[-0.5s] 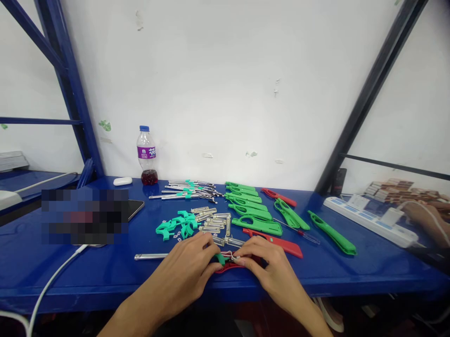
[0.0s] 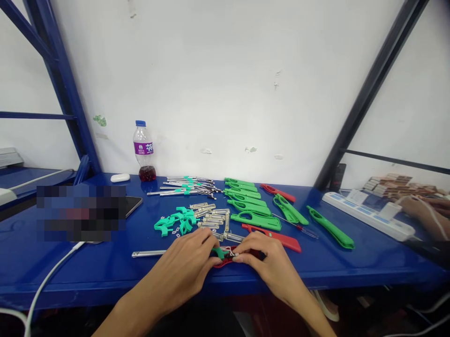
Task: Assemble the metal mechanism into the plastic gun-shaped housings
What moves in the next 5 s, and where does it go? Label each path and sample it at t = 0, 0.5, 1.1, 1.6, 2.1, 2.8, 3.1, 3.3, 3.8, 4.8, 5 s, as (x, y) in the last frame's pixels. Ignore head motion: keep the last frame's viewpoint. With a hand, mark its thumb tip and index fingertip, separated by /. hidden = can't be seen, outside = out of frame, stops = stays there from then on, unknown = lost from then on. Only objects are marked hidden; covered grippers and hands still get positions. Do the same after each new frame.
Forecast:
left hand: (214, 256)/(215, 258) (213, 254)/(214, 258) (205, 251)/(221, 252) (204, 249)/(219, 253) (207, 248)/(220, 252) (204, 247)/(222, 257) (210, 247)/(222, 256) (207, 248)/(224, 256) (196, 245)/(217, 244) (165, 208)/(169, 207) (170, 220)/(171, 221)
right hand: (233, 255)/(233, 260) (233, 254)/(228, 255) (233, 253)/(229, 259) (233, 253)/(235, 260) (232, 252)/(234, 259) (232, 253)/(231, 261) (234, 251)/(230, 257) (234, 253)/(234, 260) (234, 256)/(234, 265) (237, 258)/(233, 226) (260, 239)/(247, 220)

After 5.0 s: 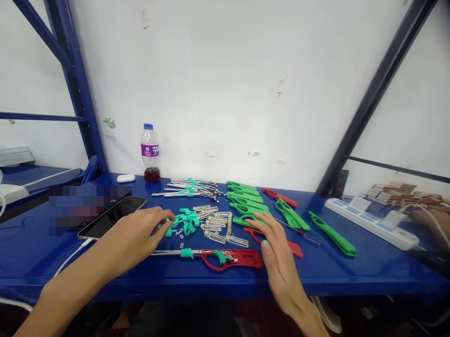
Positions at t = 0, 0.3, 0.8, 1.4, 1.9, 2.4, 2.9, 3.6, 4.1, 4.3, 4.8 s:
clear plastic fuel tank: (215, 238) (215, 238) (213, 235) (216, 225) (218, 222) (217, 222) (216, 223) (216, 223) (207, 221) stops
small metal lever clip: (181, 245) (181, 245) (182, 244) (188, 232) (193, 217) (197, 220) (197, 221) (195, 221) (193, 218) (191, 219) (195, 223)
left hand: (175, 220)/(175, 221) (177, 220)/(178, 221) (181, 235)/(182, 239) (186, 230)/(183, 239) (190, 216)/(195, 219) (193, 217)/(197, 223) (193, 218)/(197, 223) (192, 217)/(189, 223) (190, 220)/(183, 231) (185, 224)/(180, 232) (189, 220)/(186, 234)
right hand: (262, 242)/(249, 223) (241, 216)/(242, 226) (210, 238)/(216, 236) (213, 223)/(214, 227) (207, 222)/(208, 223) (205, 227)/(205, 223) (204, 227)/(204, 222) (205, 228)/(207, 224) (206, 224)/(207, 232) (205, 223)/(205, 234) (206, 225)/(209, 236)

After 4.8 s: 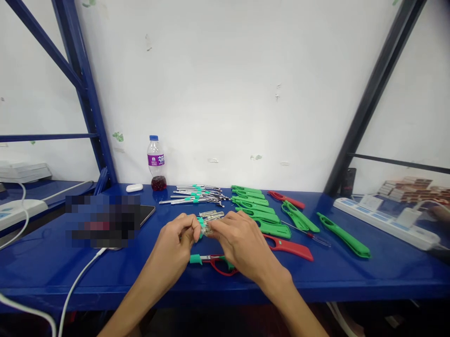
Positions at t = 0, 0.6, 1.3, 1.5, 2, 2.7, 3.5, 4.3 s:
clear plastic fuel tank: (212, 228) (250, 217) (243, 242) (243, 243) (240, 243) (239, 245) (240, 242) (236, 253)
small metal lever clip: (202, 228) (243, 213) (235, 243) (236, 246) (231, 246) (231, 249) (232, 244) hidden
left hand: (197, 226)/(194, 240) (223, 244)/(228, 247) (206, 251)/(213, 253) (208, 254)/(213, 257) (204, 252)/(207, 260) (200, 251)/(205, 259) (199, 253)/(204, 260) (200, 251)/(204, 264)
right hand: (213, 231)/(216, 241) (247, 225)/(245, 223) (238, 259)/(243, 258) (237, 256)/(244, 259) (238, 256)/(239, 257) (233, 257)/(236, 258) (232, 255)/(236, 257) (240, 246)/(234, 253)

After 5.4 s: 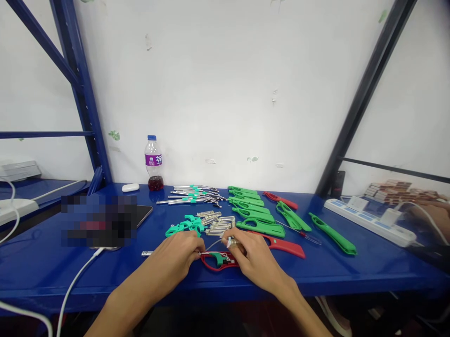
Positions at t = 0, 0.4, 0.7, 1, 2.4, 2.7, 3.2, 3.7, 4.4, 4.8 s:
clear plastic fuel tank: (233, 242) (234, 244) (242, 228) (234, 239) (237, 242) (239, 242) (241, 239) (236, 241) stops
left hand: (197, 251)/(204, 255) (220, 244)/(225, 244) (218, 239)/(224, 235) (220, 240)/(226, 240) (222, 246)/(234, 236) (221, 243)/(230, 232) (220, 239)/(227, 232) (219, 240)/(228, 238) stops
right hand: (228, 240)/(223, 244) (232, 242)/(226, 246) (236, 233)/(235, 229) (234, 235)/(235, 248) (237, 231)/(236, 243) (239, 230)/(237, 240) (232, 235)/(238, 243) (236, 233)/(237, 247) stops

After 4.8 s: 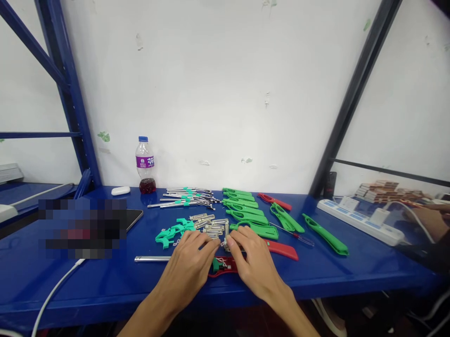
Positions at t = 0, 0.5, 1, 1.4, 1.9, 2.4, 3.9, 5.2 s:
clear plastic fuel tank: (229, 245) (227, 245) (227, 243) (225, 245) (229, 242) (226, 245) (234, 244) (243, 259)
left hand: (213, 247)/(222, 245) (212, 247)/(221, 245) (212, 248)/(221, 248) (212, 248)/(222, 247) (212, 244)/(217, 244) (212, 245)/(218, 249) (203, 242)/(216, 239) (217, 276)/(221, 265)
right hand: (229, 238)/(230, 252) (228, 239)/(229, 251) (227, 240)/(228, 254) (227, 242)/(226, 254) (227, 239)/(223, 242) (227, 240)/(223, 249) (229, 236)/(227, 241) (234, 258)/(234, 261)

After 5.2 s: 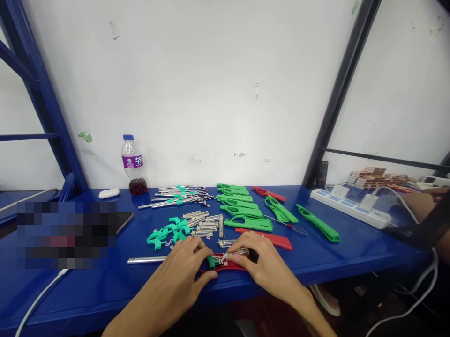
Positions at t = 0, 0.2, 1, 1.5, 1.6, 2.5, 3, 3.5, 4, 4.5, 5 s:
red housing cover half: (271, 239) (271, 239) (271, 239) (271, 239) (271, 239) (271, 239) (267, 237) (265, 239) (225, 257) (217, 259) (217, 259)
left hand: (212, 272)/(216, 262) (211, 272)/(218, 260) (212, 269)/(225, 262) (212, 267)/(225, 264) (212, 266)/(225, 262) (212, 266)/(223, 260) (186, 245)/(189, 235) (179, 243)/(182, 237) (186, 254)/(187, 238) (188, 254)/(193, 250) (188, 255)/(191, 258)
right hand: (227, 254)/(228, 257) (228, 255)/(230, 259) (228, 255)/(236, 262) (235, 246)/(232, 252) (248, 233)/(244, 237) (321, 221)/(318, 220) (283, 236)/(282, 238) (276, 239)/(278, 244) (245, 258)/(245, 261) (232, 261)/(233, 266) (230, 263)/(221, 258)

